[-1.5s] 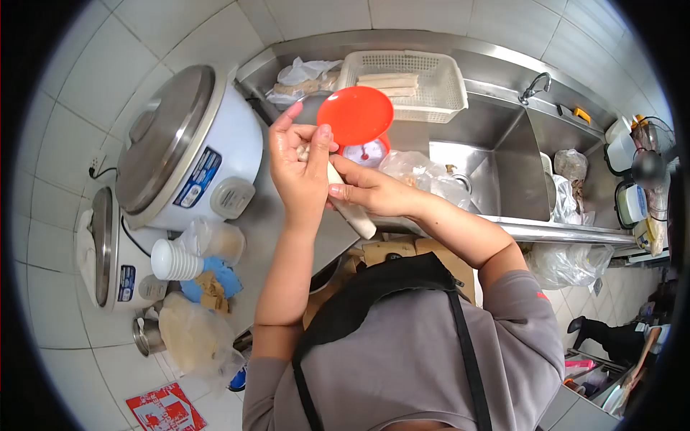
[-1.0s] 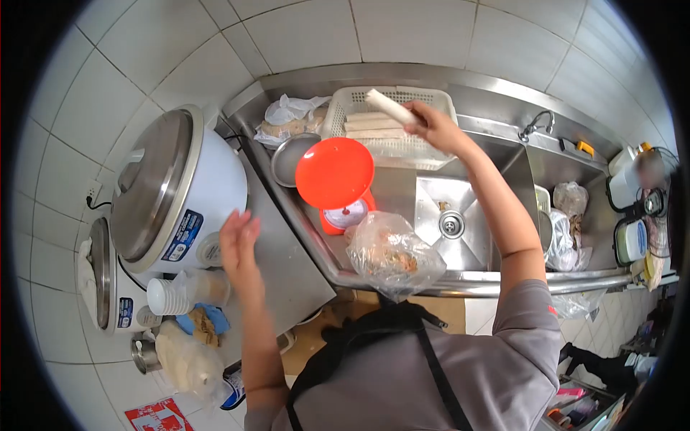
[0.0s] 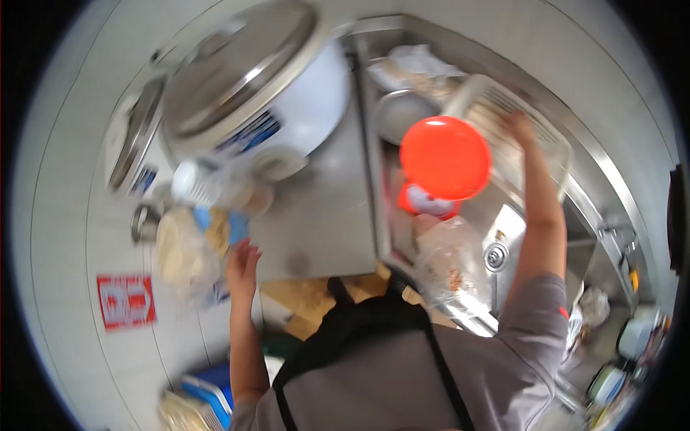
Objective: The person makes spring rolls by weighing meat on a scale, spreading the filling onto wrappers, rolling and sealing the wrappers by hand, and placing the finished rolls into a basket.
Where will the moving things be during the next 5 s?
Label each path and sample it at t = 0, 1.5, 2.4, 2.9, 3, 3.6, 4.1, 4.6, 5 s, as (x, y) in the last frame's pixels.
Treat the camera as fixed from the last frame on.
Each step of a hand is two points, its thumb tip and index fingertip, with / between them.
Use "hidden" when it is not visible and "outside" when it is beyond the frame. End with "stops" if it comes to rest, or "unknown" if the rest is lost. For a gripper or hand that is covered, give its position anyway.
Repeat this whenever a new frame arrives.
round spring roll wrapper: hidden hidden (165, 239) (115, 303) (117, 297) (227, 226) (321, 224) stops
clear plastic bag of wrappers: (189, 256) (189, 258) (204, 249) (201, 252) (193, 257) stops
left hand: (252, 251)/(248, 239) (177, 229)/(180, 230) (149, 248)/(153, 247) (96, 307)/(96, 297) (93, 295)/(94, 285) (160, 234)/(165, 231) (274, 235)/(277, 224) (289, 263)/(287, 252) (286, 261)/(283, 248)
right hand: (500, 121)/(505, 118) (163, 240)/(164, 237) (183, 221)/(178, 217) (176, 227)/(171, 219) (160, 235)/(155, 224) (234, 234)/(233, 225) (336, 288)/(323, 272) (352, 242)/(354, 237) (359, 234)/(364, 232)

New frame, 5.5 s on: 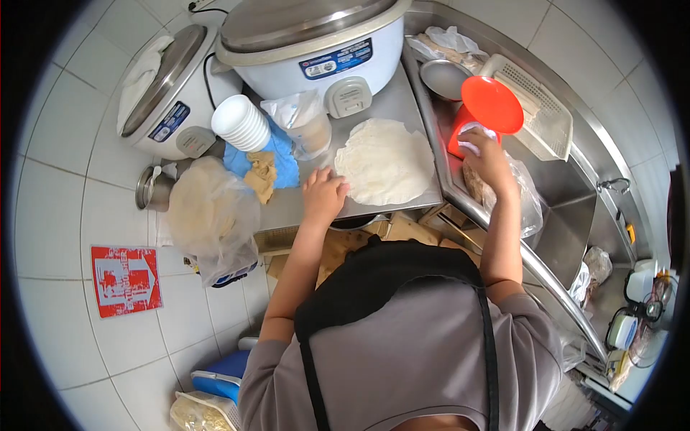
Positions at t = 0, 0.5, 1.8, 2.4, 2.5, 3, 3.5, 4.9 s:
clear plastic bag of meat: (513, 196) (507, 192) (504, 191) (498, 198) (500, 199) (511, 190) (514, 182) (509, 205)
portion of meat filling: hidden hidden hidden hidden hidden (492, 190) (506, 177) (499, 107)
left hand: (345, 189)/(341, 179) (487, 196)/(475, 177) (493, 187)/(494, 169) (479, 188)/(475, 188) (479, 185)/(476, 185) (490, 171)/(488, 180) (495, 164)/(497, 176) (499, 220)/(502, 215)
right hand: (462, 150)/(461, 141) (504, 191)/(501, 182) (481, 180)/(480, 169) (479, 193)/(484, 188) (482, 198)/(486, 190) (493, 204)/(489, 189) (508, 196)/(502, 175) (491, 164)/(487, 157)

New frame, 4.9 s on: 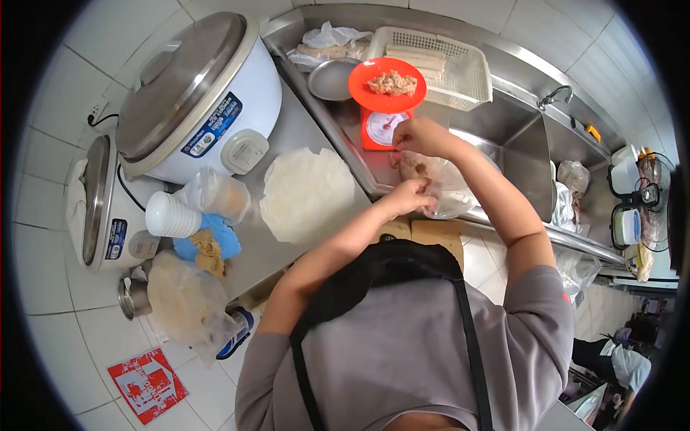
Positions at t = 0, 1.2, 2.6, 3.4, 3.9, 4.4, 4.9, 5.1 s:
clear plastic bag of meat: (440, 181) (457, 167) (456, 168) (449, 169) (439, 168) (442, 165) stops
portion of meat filling: (391, 84) (391, 84) (391, 84) (391, 84) (385, 81) (391, 78) (406, 76) (406, 76)
left hand: (436, 200)/(440, 192) (429, 155)/(432, 154) (444, 167)/(439, 150) (426, 155)/(432, 134) (415, 159)/(416, 139) (420, 156)/(420, 137) (425, 153)/(424, 133) (425, 155)/(428, 133)
right hand: (403, 150)/(396, 144) (462, 179)/(459, 172) (427, 68)/(421, 68) (451, 125)/(452, 123) (395, 90)/(403, 84) (399, 71)/(401, 71) (455, 71)/(445, 80) (457, 163)/(457, 166)

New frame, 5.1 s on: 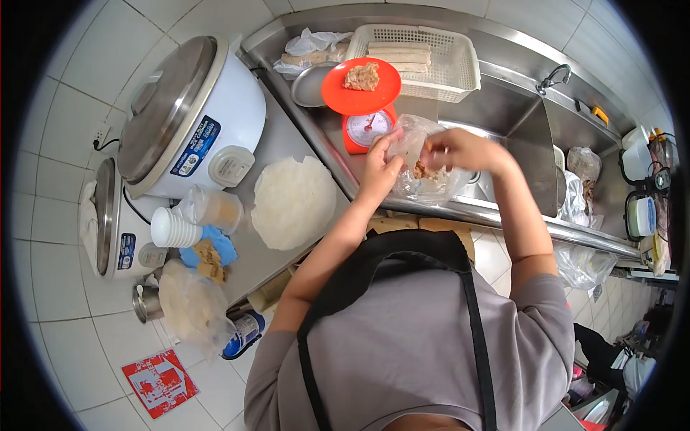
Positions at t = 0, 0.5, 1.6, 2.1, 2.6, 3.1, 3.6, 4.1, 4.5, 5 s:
portion of meat filling: (361, 77) (361, 77) (272, 205) (278, 200) (279, 207) (271, 213) (269, 221) stops
left hand: (399, 155)/(401, 131) (371, 153)/(365, 134) (276, 205)/(273, 197) (282, 205)/(275, 193) (293, 217)/(282, 198) (281, 223)/(273, 214) (284, 229)/(273, 216) (276, 230)/(268, 220) (271, 232)/(266, 224) (277, 223)/(270, 216)
right hand: (428, 161)/(431, 164) (414, 131)/(408, 129) (286, 201)/(274, 193) (297, 189)/(289, 185) (296, 204)/(291, 195) (291, 213)/(284, 205) (291, 214)/(283, 205) (281, 225)/(276, 217) (276, 227)/(272, 221) (284, 221)/(280, 213)

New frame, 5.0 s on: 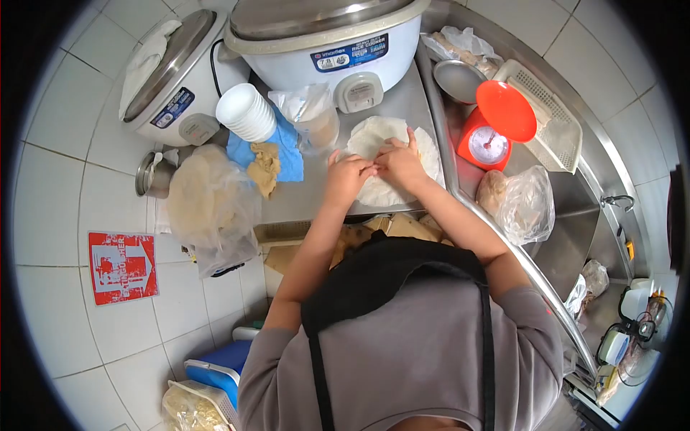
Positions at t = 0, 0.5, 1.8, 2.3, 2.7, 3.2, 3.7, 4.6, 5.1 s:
portion of meat filling: (377, 166) (394, 163) (399, 163) (407, 159) (401, 162) (389, 163) (392, 163) (372, 167) (376, 169)
left hand: (376, 173)/(371, 163) (392, 165)/(389, 161) (431, 164)/(425, 135) (413, 166)/(408, 153) (398, 173)/(392, 160) (387, 167)/(384, 156) (389, 166)/(390, 162) (362, 177)/(361, 161) (369, 174)/(369, 164)
right hand: (379, 175)/(378, 165) (392, 163)/(389, 154) (429, 159)/(426, 148) (421, 162)/(416, 150) (410, 168)/(406, 153) (397, 173)/(390, 137) (398, 171)/(394, 158) (371, 175)/(369, 165) (376, 180)/(377, 167)

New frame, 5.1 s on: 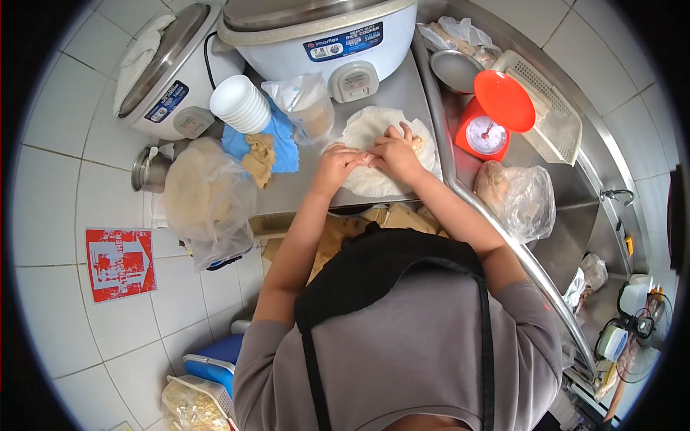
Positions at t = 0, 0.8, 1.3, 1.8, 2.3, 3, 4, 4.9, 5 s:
portion of meat filling: (372, 158) (382, 157) (400, 153) (393, 154) (385, 155) hidden hidden hidden hidden
left hand: (365, 163)/(365, 154) (376, 166)/(373, 141) (403, 161)/(403, 145) (382, 148)/(377, 133) (384, 192)/(382, 186) (372, 168)/(368, 162) (377, 114)/(377, 126) (382, 125)/(384, 126) (385, 130)/(386, 125)
right hand: (372, 169)/(372, 157) (391, 165)/(390, 142) (409, 161)/(408, 146) (420, 160)/(418, 143) (428, 154)/(426, 134) (426, 151)/(417, 147) (360, 177)/(356, 168) (394, 166)/(391, 154) (395, 167)/(392, 153)

